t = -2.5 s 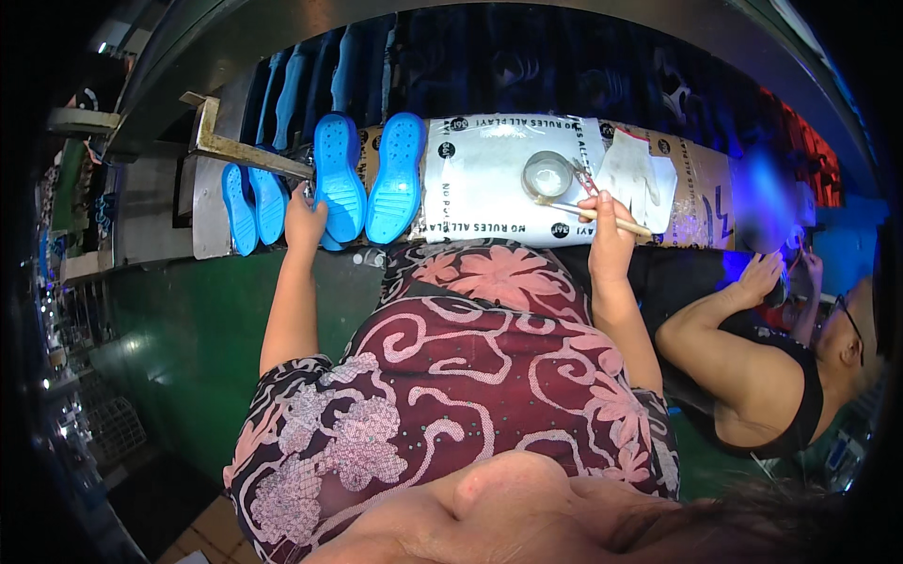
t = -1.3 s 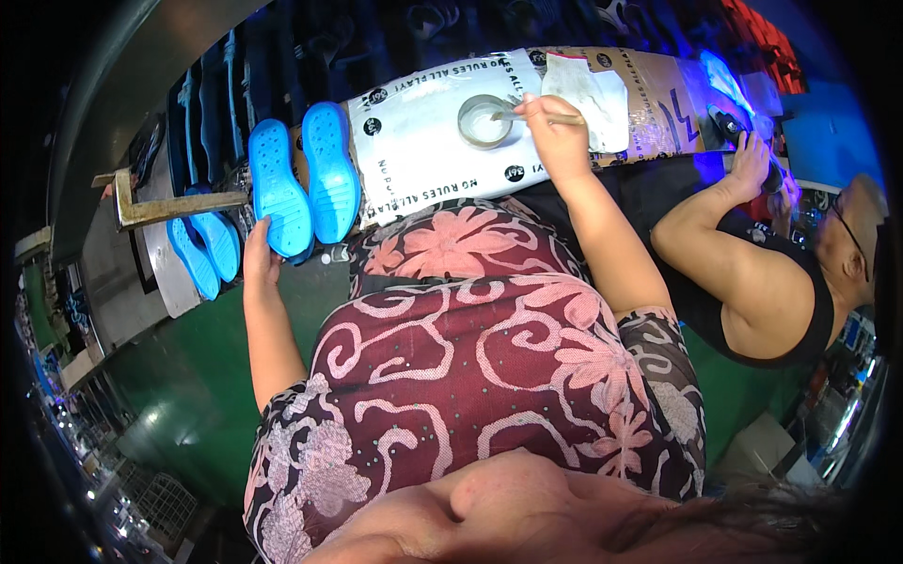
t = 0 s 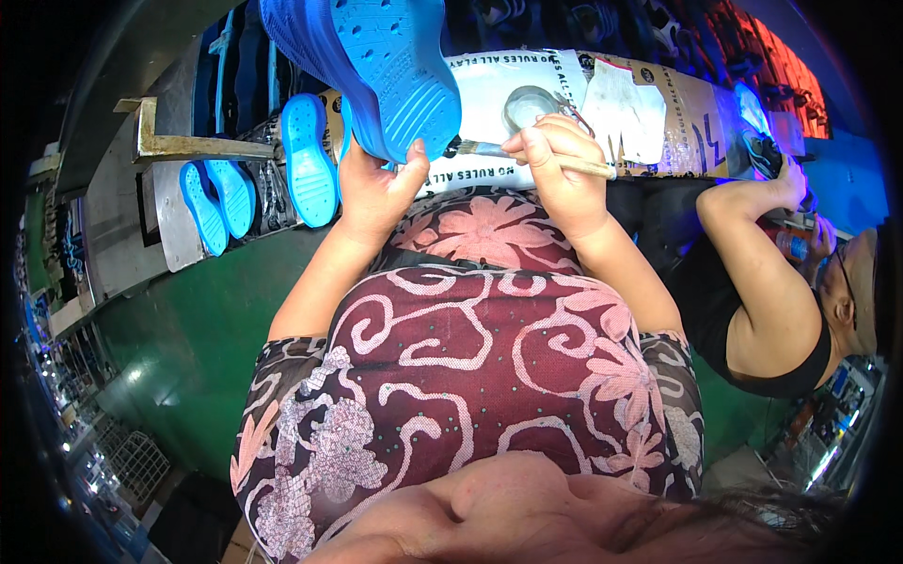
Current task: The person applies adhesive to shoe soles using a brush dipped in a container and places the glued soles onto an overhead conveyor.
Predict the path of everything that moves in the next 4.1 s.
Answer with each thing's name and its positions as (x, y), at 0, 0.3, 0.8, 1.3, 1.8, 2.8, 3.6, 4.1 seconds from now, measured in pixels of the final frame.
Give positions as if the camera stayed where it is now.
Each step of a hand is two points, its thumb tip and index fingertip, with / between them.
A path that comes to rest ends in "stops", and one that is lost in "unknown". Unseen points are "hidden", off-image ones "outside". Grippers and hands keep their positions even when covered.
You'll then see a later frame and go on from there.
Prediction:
wooden-handled glue brush: (539, 158) (526, 158) (527, 164) (536, 171) (553, 165) (585, 162) (575, 156) (550, 153)
blue shoe sole: (388, 68) (390, 72) (382, 74) (372, 81) (376, 74) hidden hidden hidden
blue shoe sole: (346, 127) (346, 127) (346, 127) (346, 127) (346, 127) (346, 127) (375, 128) (359, 66)
left hand: (420, 147)/(398, 111) (420, 151)/(402, 117) (424, 148)/(403, 114) (424, 148)/(406, 123) (422, 142)/(404, 114) (469, 62)/(477, 30) (365, 170)/(377, 164) (416, 147)/(403, 119)
right hand: (522, 134)/(516, 148) (517, 135)/(511, 149) (512, 148)/(509, 157) (517, 148)/(517, 162) (546, 140)/(537, 155) (596, 139)/(570, 150) (585, 131)/(559, 147) (551, 122)/(531, 144)

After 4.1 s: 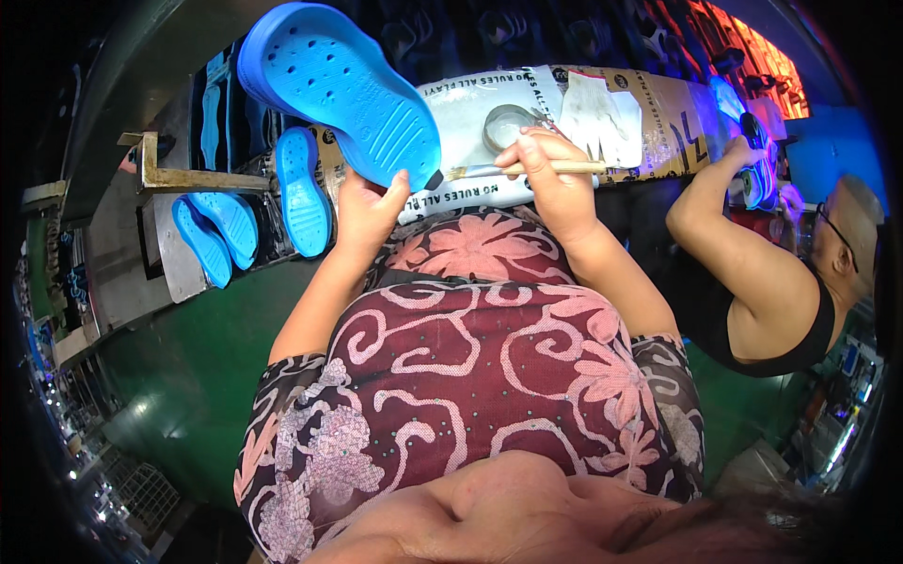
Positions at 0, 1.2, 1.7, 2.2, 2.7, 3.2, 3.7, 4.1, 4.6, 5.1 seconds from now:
wooden-handled glue brush: (528, 168) (508, 189) (510, 191) (522, 186) (558, 183) (550, 172) (528, 172) (547, 168) (511, 179) (514, 181)
blue shoe sole: (346, 99) (366, 103) (352, 131) (366, 151) outside hidden hidden hidden hidden hidden
blue shoe sole: (302, 192) (302, 192) (302, 192) (302, 192) (302, 192) (302, 192) (302, 183) (297, 153) (366, 104) (371, 108)
left hand: (404, 172)/(390, 147) (423, 175)/(410, 150) (427, 171)/(417, 149) (428, 170)/(417, 153) (483, 88)/(493, 40) (451, 16)/(472, 4) (301, 220)/(284, 209) (341, 190)/(323, 169) (402, 175)/(374, 141) (404, 181)/(378, 146)
right hand: (525, 138)/(509, 161) (493, 175)/(494, 183) (497, 170)/(497, 185) (505, 163)/(507, 177) (546, 159)/(533, 176) (545, 150)/(531, 167) (523, 151)/(508, 168) (548, 144)/(528, 162) (503, 156)/(496, 175) (503, 160)/(500, 176)

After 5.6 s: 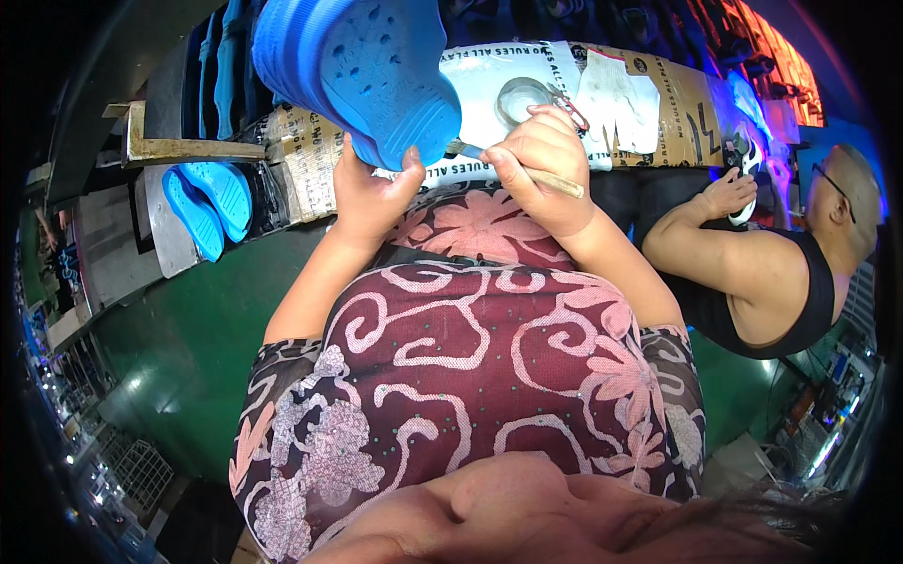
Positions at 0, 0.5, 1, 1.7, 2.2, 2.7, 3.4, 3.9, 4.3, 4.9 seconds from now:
wooden-handled glue brush: (515, 166) (519, 161) (524, 158) (574, 157) (582, 165) (569, 151) (554, 127) (543, 128) stops
blue shoe sole: (374, 78) (371, 87) (369, 106) hidden hidden hidden hidden hidden hidden hidden
blue shoe sole: (223, 196) (223, 196) (223, 196) hidden hidden hidden (208, 178) (202, 180) (188, 183) (204, 188)
blue shoe sole: (192, 213) (192, 213) (192, 213) (192, 213) (192, 213) (192, 213) (192, 213) (192, 213) (192, 213) (186, 195)
left hand: (413, 152)/(387, 120) (423, 145)/(412, 116) (422, 143)/(423, 129) unknown
right hand: (501, 149)/(503, 160) (507, 136)/(507, 155) (510, 134)/(513, 152) (578, 133)/(559, 148) (588, 143)/(569, 156) (571, 130)/(550, 142) (564, 97)/(545, 119) (554, 97)/(537, 121) (556, 98)/(540, 121) (564, 109)/(547, 127)

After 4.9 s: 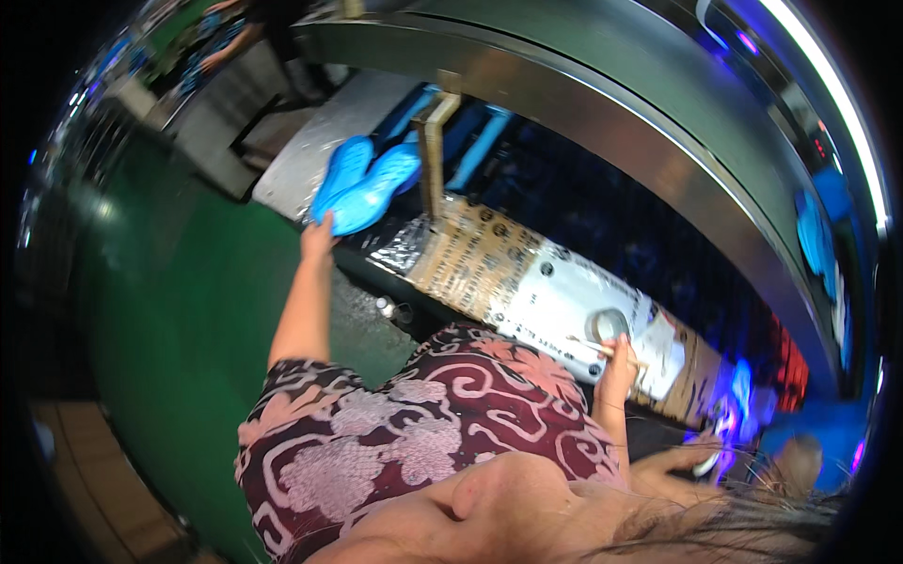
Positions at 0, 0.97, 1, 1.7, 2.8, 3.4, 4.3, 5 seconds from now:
blue shoe sole: (374, 190) (460, 267) (462, 270) (522, 289) (549, 236) (551, 241) (535, 234) (525, 237)
blue shoe sole: (343, 173) (466, 222) (470, 225) (498, 249) (537, 291) stops
blue shoe sole: hidden hidden hidden (475, 238) (544, 245) stops
left hand: (329, 211)/(328, 215) (420, 258)/(409, 258) (421, 260)/(407, 255) (479, 304)/(472, 261) (548, 301)/(546, 269) (551, 304)/(548, 270) (550, 307)/(552, 282) (557, 303)/(562, 287)
right hand: (625, 341)/(608, 346) (631, 344)/(612, 349) (631, 344)/(611, 349) (635, 348)/(615, 354) (619, 332)/(602, 341) (613, 333)/(601, 344) (599, 334)/(595, 344) (606, 338)/(598, 346)

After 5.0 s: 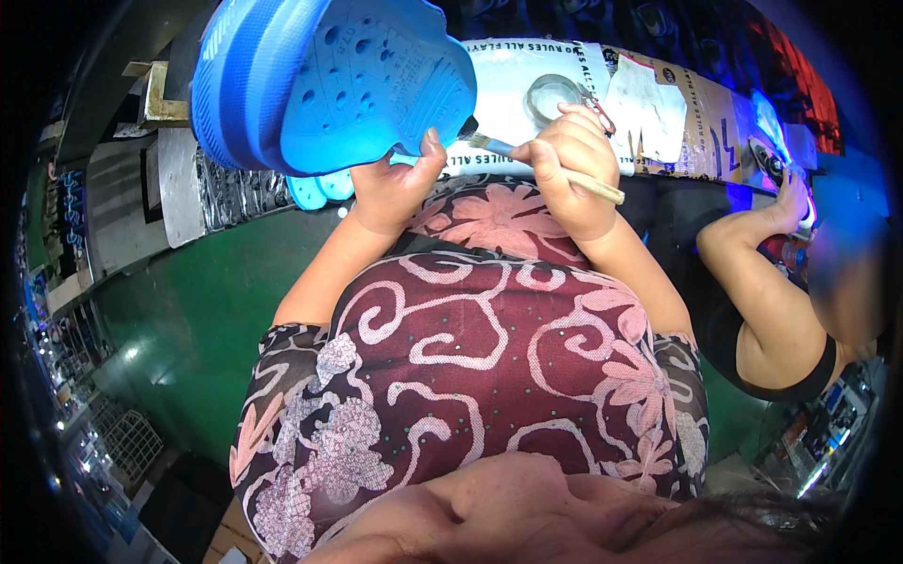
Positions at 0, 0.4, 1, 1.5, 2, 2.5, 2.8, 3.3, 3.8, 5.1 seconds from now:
wooden-handled glue brush: (543, 165) (542, 166) (598, 146) (618, 169) (612, 161) (624, 147) (610, 118) (576, 115) (625, 126) (558, 160)
blue shoe sole: (353, 85) (356, 85) (425, 33) hidden hidden hidden hidden hidden hidden hidden
blue shoe sole: (336, 185) (336, 185) (336, 185) (336, 185) (336, 185) (336, 185) (346, 119) (416, 98) (388, 45) (400, 69)
left hand: (437, 133)/(426, 111) (441, 136)/(427, 112) (443, 111)/(413, 68) unknown
right hand: (532, 143)/(532, 156) (537, 141)/(529, 153) (607, 122)/(578, 133) (640, 152)/(606, 159) (632, 144)/(600, 152) (635, 126)/(605, 132) (606, 102)/(595, 109) (565, 104)/(568, 111) (646, 112)/(612, 111) (544, 135)/(539, 150)

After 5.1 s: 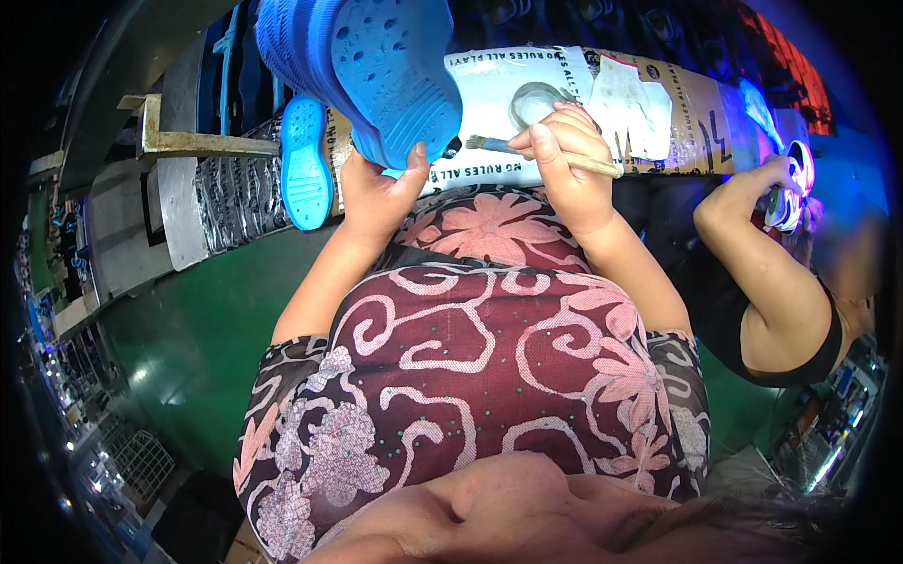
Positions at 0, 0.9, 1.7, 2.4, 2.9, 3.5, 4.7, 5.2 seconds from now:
wooden-handled glue brush: (543, 155) (536, 162) (540, 162) (606, 159) (600, 156) (574, 151) (554, 166) (549, 168)
blue shoe sole: (381, 73) (376, 80) (413, 89) outside hidden hidden hidden hidden
blue shoe sole: (398, 132) (398, 132) (398, 132) (398, 132) (398, 132) (386, 135) (408, 77) (408, 76)
left hand: (421, 150)/(411, 130) (427, 143)/(413, 124) (431, 148)/(414, 124) (418, 118)/(406, 50) unknown
right hand: (527, 132)/(524, 147) (528, 133)/(516, 154) (534, 133)/(527, 151) (617, 134)/(587, 146) (614, 135)/(583, 147) (577, 128)/(554, 142) (538, 140)/(534, 159) (531, 144)/(532, 161)

